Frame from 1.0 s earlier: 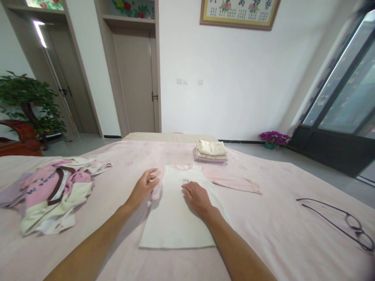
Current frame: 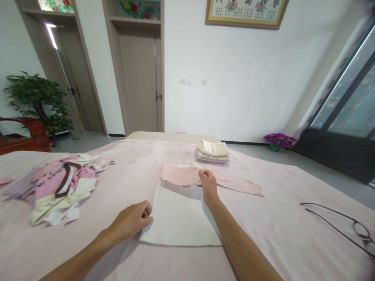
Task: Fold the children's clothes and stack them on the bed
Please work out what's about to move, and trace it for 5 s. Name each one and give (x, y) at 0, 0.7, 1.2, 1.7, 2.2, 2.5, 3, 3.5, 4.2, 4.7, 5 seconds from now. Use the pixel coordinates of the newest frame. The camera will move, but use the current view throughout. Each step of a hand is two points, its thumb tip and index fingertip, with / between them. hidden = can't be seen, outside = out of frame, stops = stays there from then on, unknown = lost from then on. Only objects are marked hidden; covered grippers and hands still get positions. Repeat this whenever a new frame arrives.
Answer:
white child's shirt with pink sleeves: (184, 201) (189, 201) (189, 207) (193, 193) (193, 195) (193, 196) (192, 194) (191, 193) (189, 192) stops
left hand: (149, 218)/(148, 216) (179, 192)/(177, 196) (178, 171)/(178, 174) (176, 169)/(176, 172) (171, 167)/(172, 168) (172, 167)/(170, 164) (172, 191)/(172, 195) (169, 212)/(171, 212) (169, 209)/(173, 205) (171, 207)/(170, 208) (172, 208)/(170, 209)
right hand: (199, 170)/(200, 172) (207, 163)/(207, 164) (177, 192)/(175, 193) (173, 210)/(168, 210) (174, 217)/(169, 217) (176, 218)/(169, 215) (185, 221)/(171, 211) (177, 212)/(175, 209) (177, 204)/(178, 208) (181, 207)/(179, 196) (181, 211)/(176, 206)

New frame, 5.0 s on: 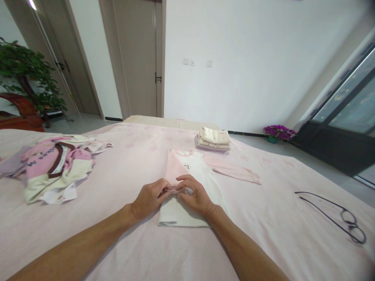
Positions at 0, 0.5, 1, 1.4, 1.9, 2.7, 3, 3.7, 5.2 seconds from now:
left hand: (171, 192)/(169, 192) (171, 192)/(169, 193) (171, 190)/(168, 191) (172, 190)/(173, 188) (171, 192)/(170, 194) (171, 191)/(171, 197) (172, 191)/(170, 198) (172, 191)/(170, 198) (160, 186)/(160, 191)
right hand: (180, 195)/(176, 190) (176, 195)/(180, 197) (178, 191)/(178, 188) (178, 191)/(176, 191) (178, 192)/(179, 195) (179, 194)/(179, 198) (179, 191)/(181, 199) (182, 192)/(176, 195) (184, 194)/(177, 196)

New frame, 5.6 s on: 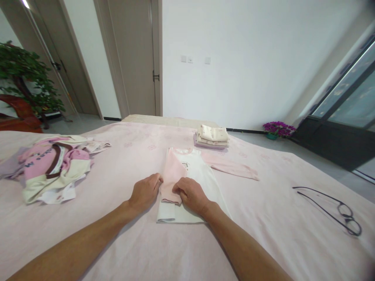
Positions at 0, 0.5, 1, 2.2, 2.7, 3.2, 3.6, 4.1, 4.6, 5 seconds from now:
white child's shirt with pink sleeves: (186, 175) (186, 176) (186, 177) (187, 177) (188, 178) (189, 178) (190, 176) (192, 185) stops
left hand: (159, 181)/(161, 183) (160, 177)/(163, 177) (162, 179)/(165, 179) (172, 163)/(174, 158) (177, 158)/(174, 150) (175, 157)/(174, 152) (181, 179)/(184, 168) (184, 180)/(184, 168) (184, 180)/(185, 169) (184, 166)/(186, 158)
right hand: (182, 191)/(176, 193) (173, 205)/(171, 200) (181, 201)/(173, 200) (174, 199)/(174, 202) (174, 202)/(174, 203) (174, 202)/(175, 204) (177, 191)/(178, 196) (220, 165)/(224, 159) (247, 168)/(249, 168) (213, 153)/(213, 155)

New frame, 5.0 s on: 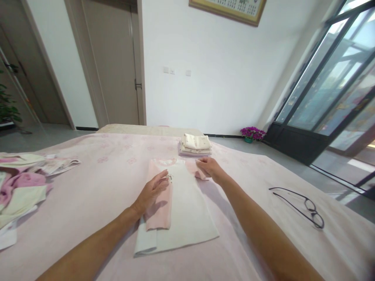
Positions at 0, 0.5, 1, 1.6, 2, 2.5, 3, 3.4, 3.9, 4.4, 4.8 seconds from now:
white child's shirt with pink sleeves: (176, 199) (175, 200) (172, 202) (168, 202) (168, 194) (168, 191) (168, 193) (169, 193) (169, 194) (169, 196) (170, 198)
left hand: (166, 180)/(168, 171) (166, 183)/(166, 174) (150, 169)/(147, 161) (169, 179)/(168, 168) (182, 214)/(188, 212) (184, 212)/(186, 212) (189, 218)/(189, 221) (191, 221)/(189, 223) (192, 220)/(196, 215) (152, 165)/(151, 159) (152, 162)/(148, 156)
right hand: (196, 163)/(197, 164) (198, 185)/(199, 177) (196, 204)/(192, 191) (186, 197)/(183, 196) (187, 167)/(185, 169) unknown

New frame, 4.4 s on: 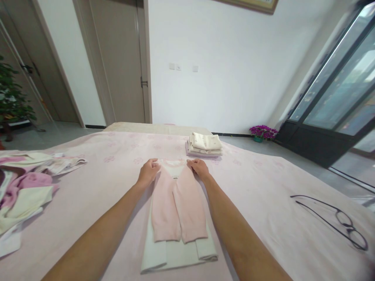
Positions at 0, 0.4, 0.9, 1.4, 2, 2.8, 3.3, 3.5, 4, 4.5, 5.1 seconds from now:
white child's shirt with pink sleeves: (178, 201) (178, 203) (177, 204) (177, 204) (177, 203) (176, 206) (176, 207) (176, 207) (177, 206) (178, 209) (175, 190)
left hand: (158, 166)/(157, 160) (159, 164)/(154, 157) (158, 163)/(152, 155) (158, 161)/(154, 154) (163, 162)/(163, 157) (173, 195)/(172, 177) outside/(178, 245) (141, 249)/(158, 235) (148, 240)/(157, 236) (154, 239)/(159, 234) (154, 193)/(149, 203)
right hand: (188, 162)/(191, 167) (188, 163)/(189, 165) (189, 163)/(188, 165) (188, 164)/(187, 164) (189, 161)/(190, 159) (179, 198)/(177, 179) (188, 246)/(179, 218) (207, 227)/(197, 219) (205, 228)/(194, 224) (204, 239)/(193, 225) (194, 187)/(196, 195)

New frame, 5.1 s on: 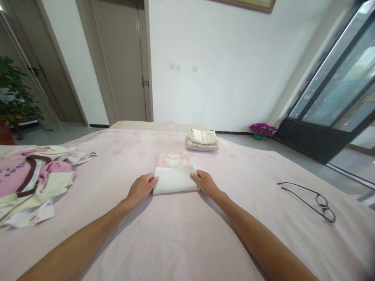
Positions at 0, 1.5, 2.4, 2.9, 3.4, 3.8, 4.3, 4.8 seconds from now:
left hand: (158, 178)/(153, 186) (160, 177)/(156, 179) (155, 176)/(155, 170) (162, 174)/(159, 173) (168, 174)/(165, 173) (163, 173)/(163, 177) (160, 174)/(158, 180) (157, 180)/(166, 177)
right hand: (192, 174)/(193, 181) (193, 174)/(193, 172) (194, 171)/(194, 171) (195, 171)/(193, 170) (191, 174)/(190, 169) (190, 175)/(189, 172) (193, 173)/(191, 172) (201, 185)/(189, 177)

